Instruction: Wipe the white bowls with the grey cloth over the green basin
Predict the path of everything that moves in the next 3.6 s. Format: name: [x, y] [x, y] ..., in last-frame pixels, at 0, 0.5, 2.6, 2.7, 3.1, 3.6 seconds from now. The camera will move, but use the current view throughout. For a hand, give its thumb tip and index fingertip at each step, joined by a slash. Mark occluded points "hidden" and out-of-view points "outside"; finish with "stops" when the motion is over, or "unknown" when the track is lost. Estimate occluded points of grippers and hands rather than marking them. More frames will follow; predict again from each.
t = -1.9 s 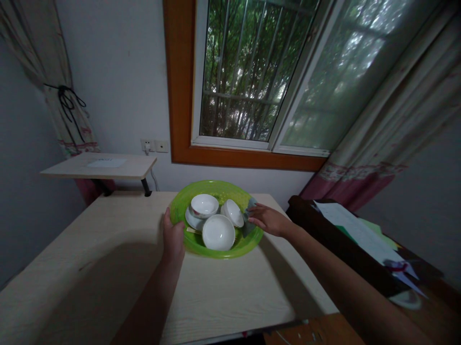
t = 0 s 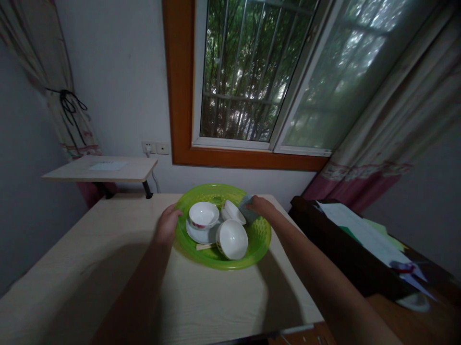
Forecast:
right hand: [248, 206]/[252, 203] [248, 206]/[251, 206] [246, 209]/[252, 208] [247, 207]/[253, 203] [250, 214]/[246, 215] unknown

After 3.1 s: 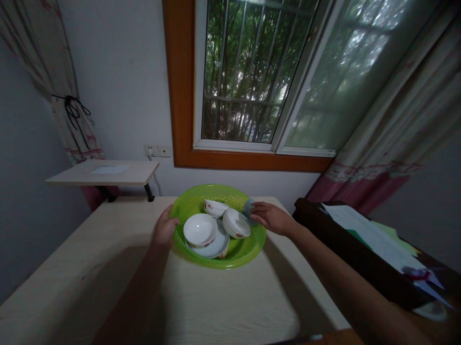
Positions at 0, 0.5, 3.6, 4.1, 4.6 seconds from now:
grey cloth: [249, 209] hidden hidden hidden [184, 212]
left hand: [180, 222]/[177, 204] [181, 221]/[173, 204] [176, 209]/[177, 204] stops

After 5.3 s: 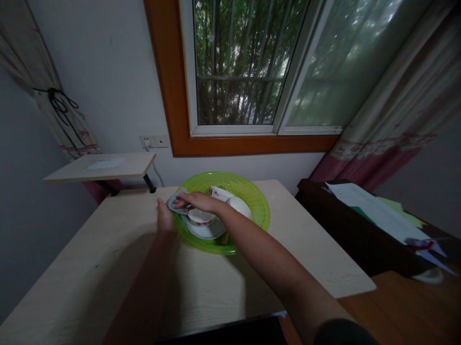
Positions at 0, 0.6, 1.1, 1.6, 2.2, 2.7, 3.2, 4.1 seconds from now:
grey cloth: [176, 202] [178, 209] [184, 196] [185, 202] [201, 183] [191, 189] [198, 184] hidden
left hand: [162, 197]/[180, 193] [161, 200]/[179, 193] [177, 194]/[184, 192] [177, 196]/[182, 194] [185, 208]/[184, 194] [183, 209]/[184, 194] [184, 210]/[184, 196] [184, 202]/[184, 195]
right hand: [177, 192]/[174, 209] [181, 189]/[178, 212] [183, 182]/[177, 186] [180, 187]/[174, 197] [193, 177]/[185, 180] [193, 177]/[184, 182] [197, 176]/[188, 178] unknown

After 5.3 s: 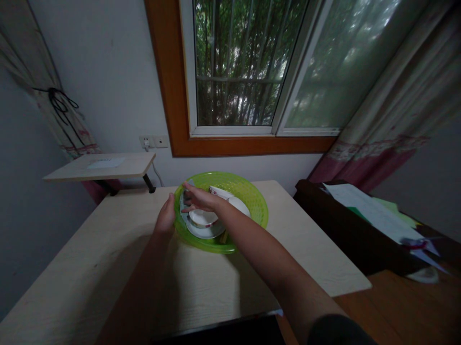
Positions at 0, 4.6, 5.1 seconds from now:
grey cloth: [185, 198] [234, 188] [233, 187]
left hand: [175, 193]/[185, 195] [182, 210]/[183, 194] [182, 209]/[186, 193]
right hand: [185, 183]/[177, 187] [239, 189]/[240, 190] [239, 196]/[235, 197]

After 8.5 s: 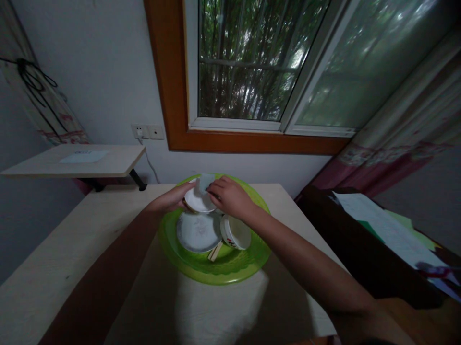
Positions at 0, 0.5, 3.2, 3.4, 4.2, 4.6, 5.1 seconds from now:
grey cloth: [204, 185] [204, 190] [197, 194] [197, 194] [198, 194] [195, 194] [199, 189]
white bowl with red pattern: [200, 198] [201, 192] [200, 187] [200, 186] [202, 188] [204, 191] [202, 188]
left hand: [198, 182]/[200, 183] [198, 179]/[204, 184] [191, 176]/[193, 181] stops
right hand: [207, 195]/[208, 196] [190, 216]/[186, 206] [211, 208]/[199, 203] [209, 212]/[199, 204] [202, 212]/[202, 206] [189, 224]/[188, 198] [196, 211]/[200, 196]

